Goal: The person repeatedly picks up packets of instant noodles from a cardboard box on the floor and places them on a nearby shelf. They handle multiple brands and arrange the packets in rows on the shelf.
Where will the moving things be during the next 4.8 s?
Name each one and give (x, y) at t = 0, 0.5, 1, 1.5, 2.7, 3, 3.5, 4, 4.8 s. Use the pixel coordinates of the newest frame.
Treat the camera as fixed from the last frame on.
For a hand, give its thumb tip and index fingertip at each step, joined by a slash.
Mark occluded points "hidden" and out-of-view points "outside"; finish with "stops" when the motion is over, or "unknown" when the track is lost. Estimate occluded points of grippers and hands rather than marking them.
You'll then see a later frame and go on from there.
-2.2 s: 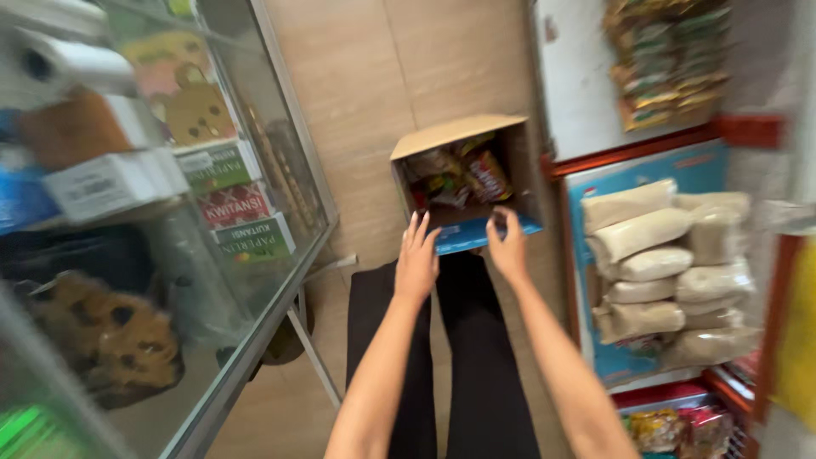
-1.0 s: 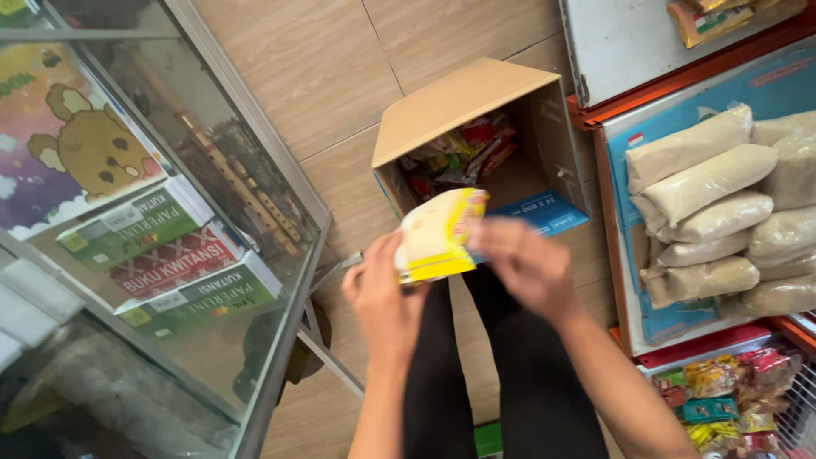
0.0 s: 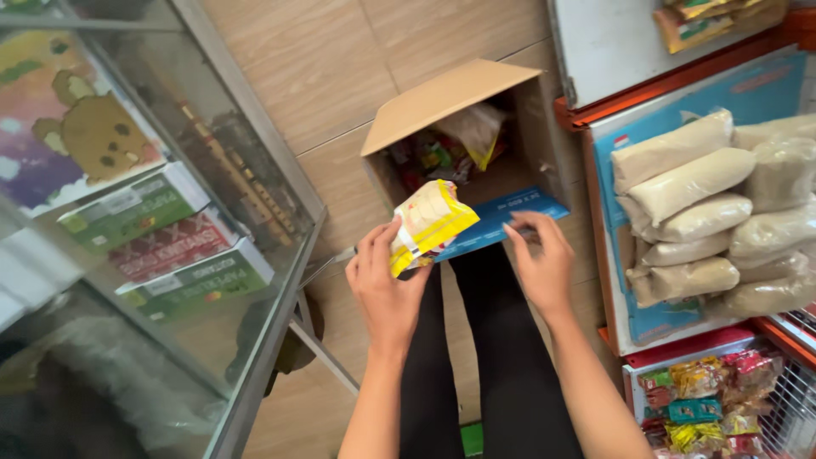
yellow and red Sukses's noodle packet: (430, 226) (421, 210) (408, 215) (511, 214) (603, 233) (608, 232) outside outside outside
yellow and red Sukses's noodle packet: (472, 131) (471, 132) (472, 144) (587, 209) (620, 163) (653, 162) outside hidden hidden
yellow and red Sukses's noodle packet: hidden hidden hidden hidden hidden (456, 130) (553, 261) outside hidden
left hand: (429, 261)/(395, 221) (428, 243)/(386, 216) (414, 240)/(374, 220) (485, 250)/(484, 200) (445, 164)/(444, 144) (440, 160)/(439, 143) (509, 350)/(534, 316) outside unknown
right hand: (509, 229)/(516, 221) (466, 143)/(476, 132) (473, 158)/(487, 150) (561, 249)/(578, 212) (666, 228)/(676, 220) (676, 230)/(684, 226) outside outside outside

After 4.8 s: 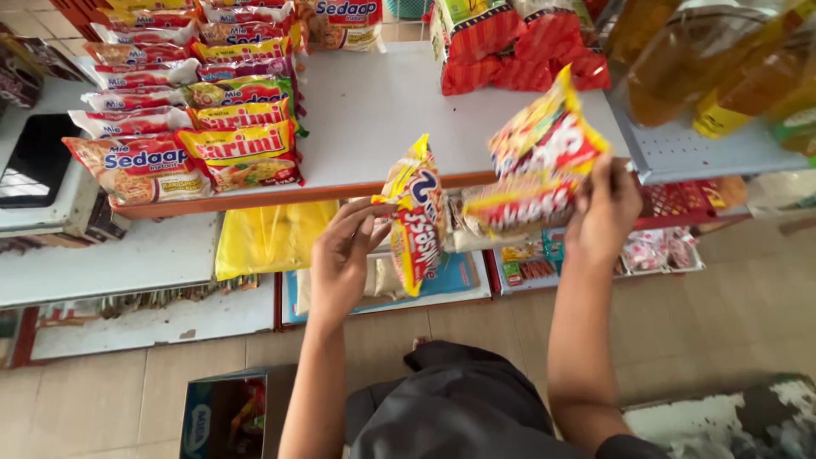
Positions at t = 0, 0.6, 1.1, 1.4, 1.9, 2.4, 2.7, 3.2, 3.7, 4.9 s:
yellow and red Sukses's noodle packet: (523, 207) (545, 125) (562, 114) (554, 109) (544, 109) stops
yellow and red Sukses's noodle packet: (548, 134) (563, 75) (574, 66) (567, 65) (557, 67) stops
yellow and red Sukses's noodle packet: (414, 213) (457, 153) (480, 117) (483, 100) (460, 101) (460, 101) (460, 101) (460, 101) (460, 101) (451, 94)
red and white Mie Sedaap noodle packet: (344, 23) (344, 23) (344, 23) (344, 23) (344, 23) (344, 23) (331, 18) (355, 16) (700, 104) (612, 122)
left hand: (370, 221)/(389, 211) (410, 161)/(428, 154) (435, 86)/(453, 85) (468, 63)/(468, 62) (434, 94)/(423, 74) (348, 134)/(338, 105) (344, 136)/(336, 106) (343, 133)/(317, 94) (335, 133)/(323, 97) (427, 111)/(410, 112)
right hand: (606, 162)/(599, 162) (610, 97)/(621, 96) (549, 134)/(623, 88) (527, 137)/(577, 92) (507, 135)/(542, 94) (354, 72)/(373, 48) (337, 43)/(378, 21) (348, 34)/(360, 32) (678, 121)/(693, 120) (555, 169)/(579, 150)

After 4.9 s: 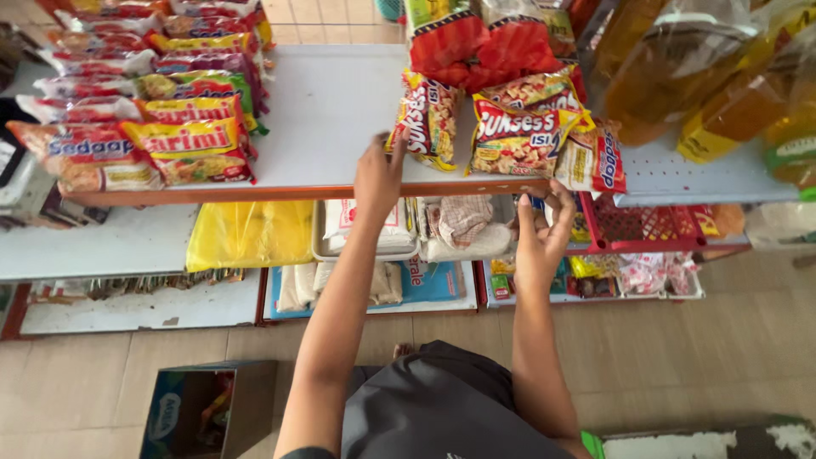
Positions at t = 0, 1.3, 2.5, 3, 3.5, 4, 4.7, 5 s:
yellow and red Sukses's noodle packet: (519, 140) (519, 140) (519, 140) (519, 140) (519, 140) (519, 140) (498, 138) (450, 146)
yellow and red Sukses's noodle packet: (427, 120) (398, 171) (335, 39) (316, 21) (319, 12) stops
left hand: (402, 135)/(388, 134) (338, 157)/(341, 123) (318, 146)/(312, 120) (314, 147)/(306, 120) (303, 146)/(284, 116) (484, 133)/(470, 109) (462, 121)/(458, 123) (405, 131)/(405, 133)
right hand: (525, 204)/(552, 187) (449, 142)/(446, 141) (341, 69)/(320, 41) (316, 80)/(303, 29) (505, 148)/(516, 129) (569, 199)/(570, 189) (547, 174)/(560, 160) (497, 157)/(498, 152)

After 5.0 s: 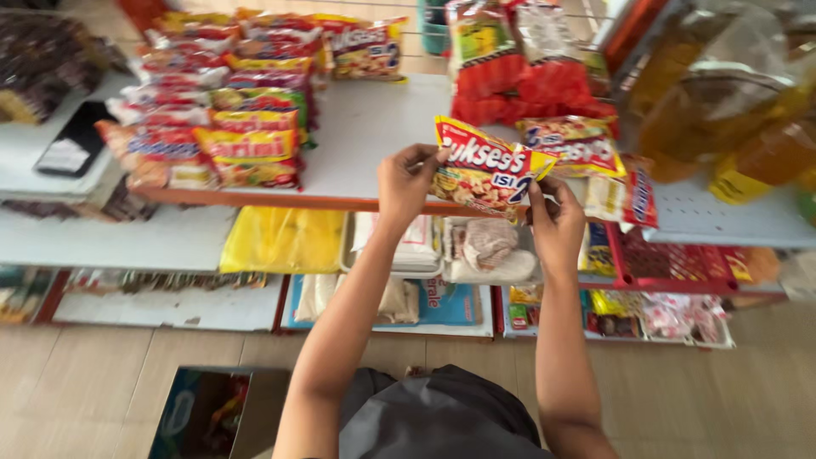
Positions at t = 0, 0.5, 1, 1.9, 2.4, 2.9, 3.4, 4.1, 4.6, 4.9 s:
yellow and red Sukses's noodle packet: (487, 171) (405, 143) (388, 135) (368, 68) (378, 68) stops
yellow and red Sukses's noodle packet: (571, 145) (571, 145) (571, 145) (571, 145) (571, 145) (590, 145) (533, 161) (429, 226) (399, 210) (352, 211)
left hand: (444, 153)/(444, 155) (361, 140)/(362, 141) (358, 140)/(354, 133) (365, 160)/(372, 134) (387, 157)/(392, 140) (547, 164)/(535, 154) (482, 163)/(487, 159) (421, 187)/(435, 177) (340, 212)/(321, 198) (311, 217)/(312, 209)
right hand: (534, 185)/(535, 180) (450, 140)/(458, 138) (398, 171)/(382, 132) (388, 109)/(367, 65) (520, 200)/(528, 183) (609, 240)/(618, 226) (585, 213)/(590, 200) (467, 213)/(464, 195) (440, 189)/(439, 186) (407, 199)/(405, 196)

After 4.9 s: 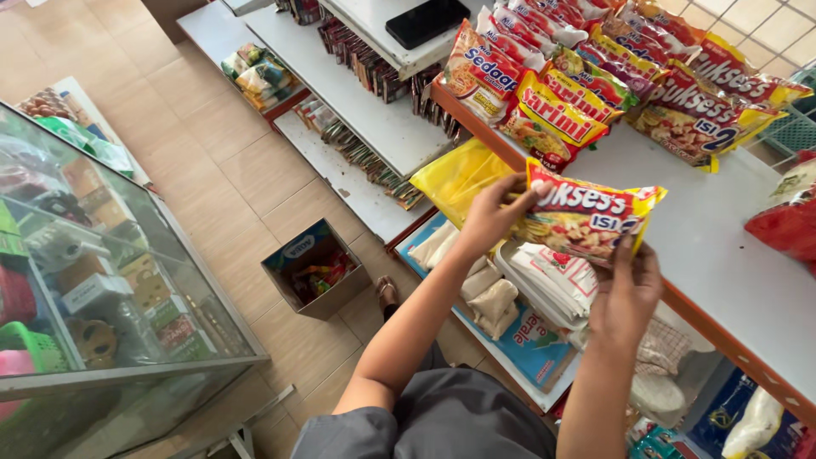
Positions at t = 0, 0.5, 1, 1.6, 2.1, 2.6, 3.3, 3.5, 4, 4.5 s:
yellow and red Sukses's noodle packet: (584, 214) (589, 219) (648, 240) (700, 237) (702, 150) (703, 135) (702, 137) (706, 139) (723, 124) (723, 124)
left hand: (543, 191)/(541, 184) (542, 182)/(548, 187) (599, 192)/(601, 205) (657, 190)/(651, 201) (639, 196)/(657, 149) (631, 197)/(659, 160) (624, 200)/(650, 165) (615, 202)/(639, 165) (628, 194)/(645, 156) (691, 291)/(722, 264)
right hand: (629, 245)/(627, 240) (635, 263)/(632, 256) (681, 286)/(688, 275) (652, 256)/(733, 238) (672, 178)/(739, 147) (663, 157)/(724, 132) (659, 157)/(729, 132) (660, 181)/(749, 155) outside outside

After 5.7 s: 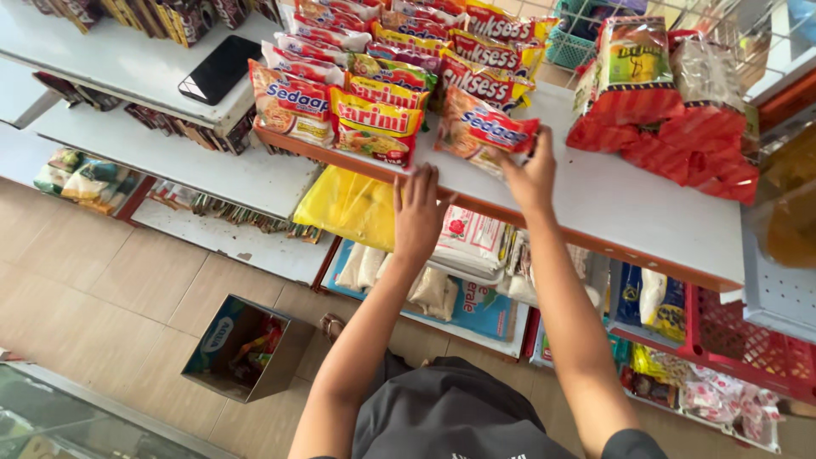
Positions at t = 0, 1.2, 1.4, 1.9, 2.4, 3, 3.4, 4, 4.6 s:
open cardboard box with blue flap: (245, 349) (245, 349) (245, 349) (245, 349) (245, 349) (245, 349) (245, 349) (254, 337) (234, 337)
red and white Mie Sedaap noodle packet: (486, 133) (471, 107) (476, 107) (476, 125) hidden hidden hidden hidden hidden
left hand: (455, 195)/(430, 164) (447, 205)/(432, 166) (449, 205)/(434, 165) (454, 224)/(444, 184) (216, 409)/(200, 384) (243, 402)/(222, 391) (236, 375)/(210, 372) (234, 382)/(209, 369) (238, 381)/(213, 365)
right hand: (488, 147)/(522, 128) (465, 126)/(533, 87) (464, 130)/(535, 84) (495, 189)/(543, 180) (266, 329)/(259, 303) (256, 342)/(245, 328) (277, 340)/(273, 323) (262, 353)/(257, 316) (255, 356)/(239, 326)

